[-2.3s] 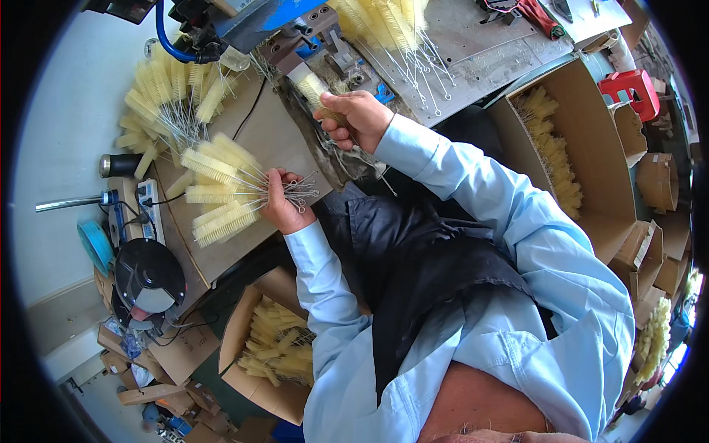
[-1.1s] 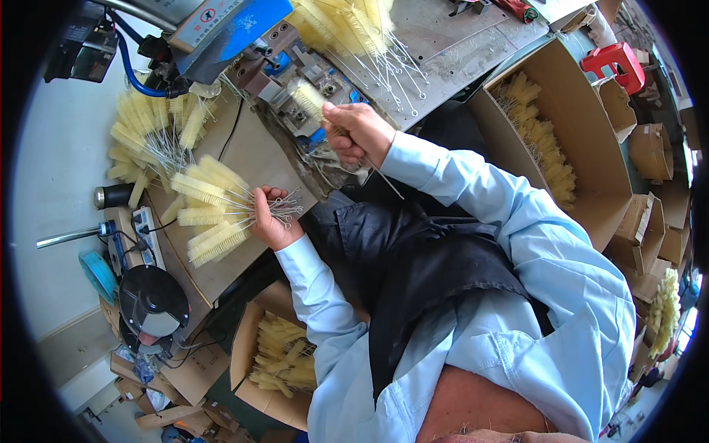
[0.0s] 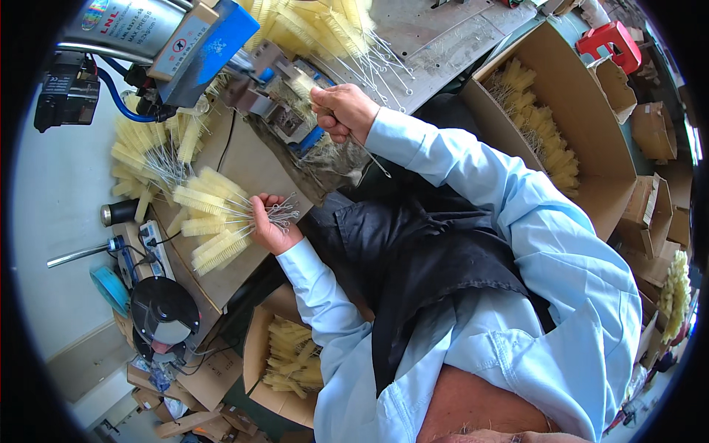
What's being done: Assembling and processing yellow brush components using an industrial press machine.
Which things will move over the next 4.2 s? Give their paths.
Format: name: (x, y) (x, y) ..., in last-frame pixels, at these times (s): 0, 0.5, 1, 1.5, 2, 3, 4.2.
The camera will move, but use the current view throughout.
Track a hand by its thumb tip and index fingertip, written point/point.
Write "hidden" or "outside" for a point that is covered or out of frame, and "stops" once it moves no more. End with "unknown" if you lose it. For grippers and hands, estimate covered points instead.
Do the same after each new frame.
bunch of yellow bottle brushes: (222, 218) (225, 230) (220, 223) (231, 235) (241, 239) (215, 252) (208, 227)
yellow wire-handled bottle brush: (316, 97) (338, 32) hidden hidden hidden hidden hidden
yellow wire-handled bottle brush: hidden hidden hidden hidden (247, 168) (287, 128) (324, 202)
left hand: (252, 199)/(261, 196) (249, 203)/(259, 200) (251, 205)/(253, 197) (282, 217)/(281, 205) (309, 213)/(301, 202) (256, 217)/(251, 216) (247, 191)/(242, 192)
right hand: (314, 90)/(318, 111) (328, 29)/(336, 43) outside/(292, 401) (262, 197)/(270, 182) (252, 187)/(266, 188) (286, 129)/(295, 149) (326, 199)/(326, 217)

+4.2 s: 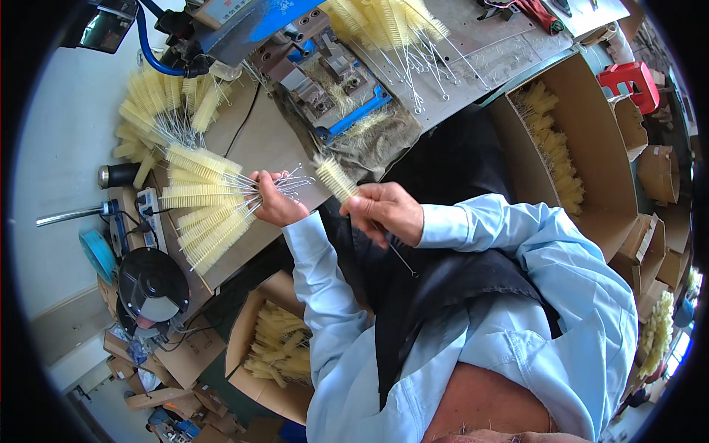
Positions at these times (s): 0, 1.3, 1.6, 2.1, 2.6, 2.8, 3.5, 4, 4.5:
bunch of yellow bottle brushes: (215, 204) (217, 196) (216, 196) (231, 197) (271, 195) (277, 203) (257, 233) (216, 201) (218, 198)
yellow wire-handled bottle brush: (348, 195) (358, 90) (359, 89) (381, 24) hidden hidden hidden hidden hidden
yellow wire-handled bottle brush: hidden hidden hidden hidden (299, 145) (310, 152) (324, 119) (283, 97) (306, 133)
left hand: (262, 171)/(256, 172) (263, 172)/(258, 172) (262, 171)/(259, 172) (279, 181)/(266, 169) (334, 198)/(332, 178) (348, 207)/(349, 190) (314, 226)/(309, 214) (265, 178)/(256, 173) (269, 177)/(262, 173)
right hand: (352, 192)/(346, 210) (359, 95)/(360, 97) (362, 95)/(363, 101) (385, 15)/(383, 24) (305, 170)/(316, 163) (302, 177)/(312, 176) (324, 114)/(325, 135) (322, 79)/(307, 117) (307, 126)/(309, 149)

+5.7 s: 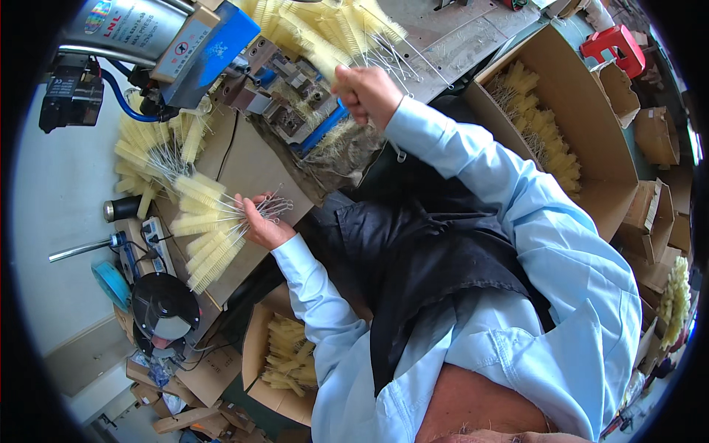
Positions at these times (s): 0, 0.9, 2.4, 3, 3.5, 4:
bunch of yellow bottle brushes: (216, 225) (259, 221) (212, 237) stops
yellow wire-handled bottle brush: hidden (274, 157) (291, 128) (275, 123) (283, 137) (314, 102)
left hand: (248, 200)/(238, 195) (309, 227)/(319, 209) (250, 209)/(246, 206) stops
right hand: (336, 67)/(336, 90) (277, 172)/(285, 179) (283, 112)/(282, 132) (282, 99)/(276, 134) (278, 133)/(284, 153) (318, 101)/(322, 122)

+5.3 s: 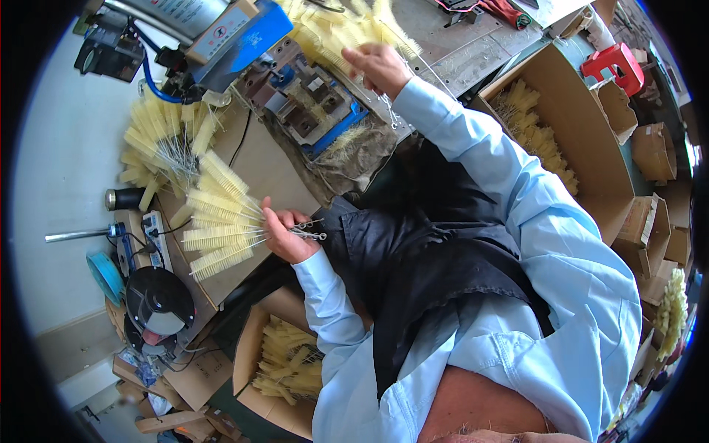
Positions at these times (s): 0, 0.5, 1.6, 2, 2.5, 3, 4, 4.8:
bunch of yellow bottle brushes: (227, 217) (259, 208) (239, 245) (218, 219) (218, 219) (219, 217) (219, 223) (272, 194)
yellow wire-handled bottle brush: hidden (280, 145) (313, 132) (280, 113) (297, 131) (331, 113) (339, 98) hidden
left hand: (264, 211)/(271, 196) (310, 207)/(314, 193) (281, 221)/(289, 223) (257, 196)/(262, 197) (258, 197)/(263, 195) (258, 194)/(266, 202) (247, 208)/(255, 197) (328, 195)/(327, 182)
right hand: (346, 52)/(354, 65) (291, 167)/(300, 164) (315, 127)/(310, 150) (301, 109)/(294, 138) (291, 119)/(289, 142) (335, 114)/(332, 132) (344, 95)/(344, 115) (292, 168)/(304, 165)

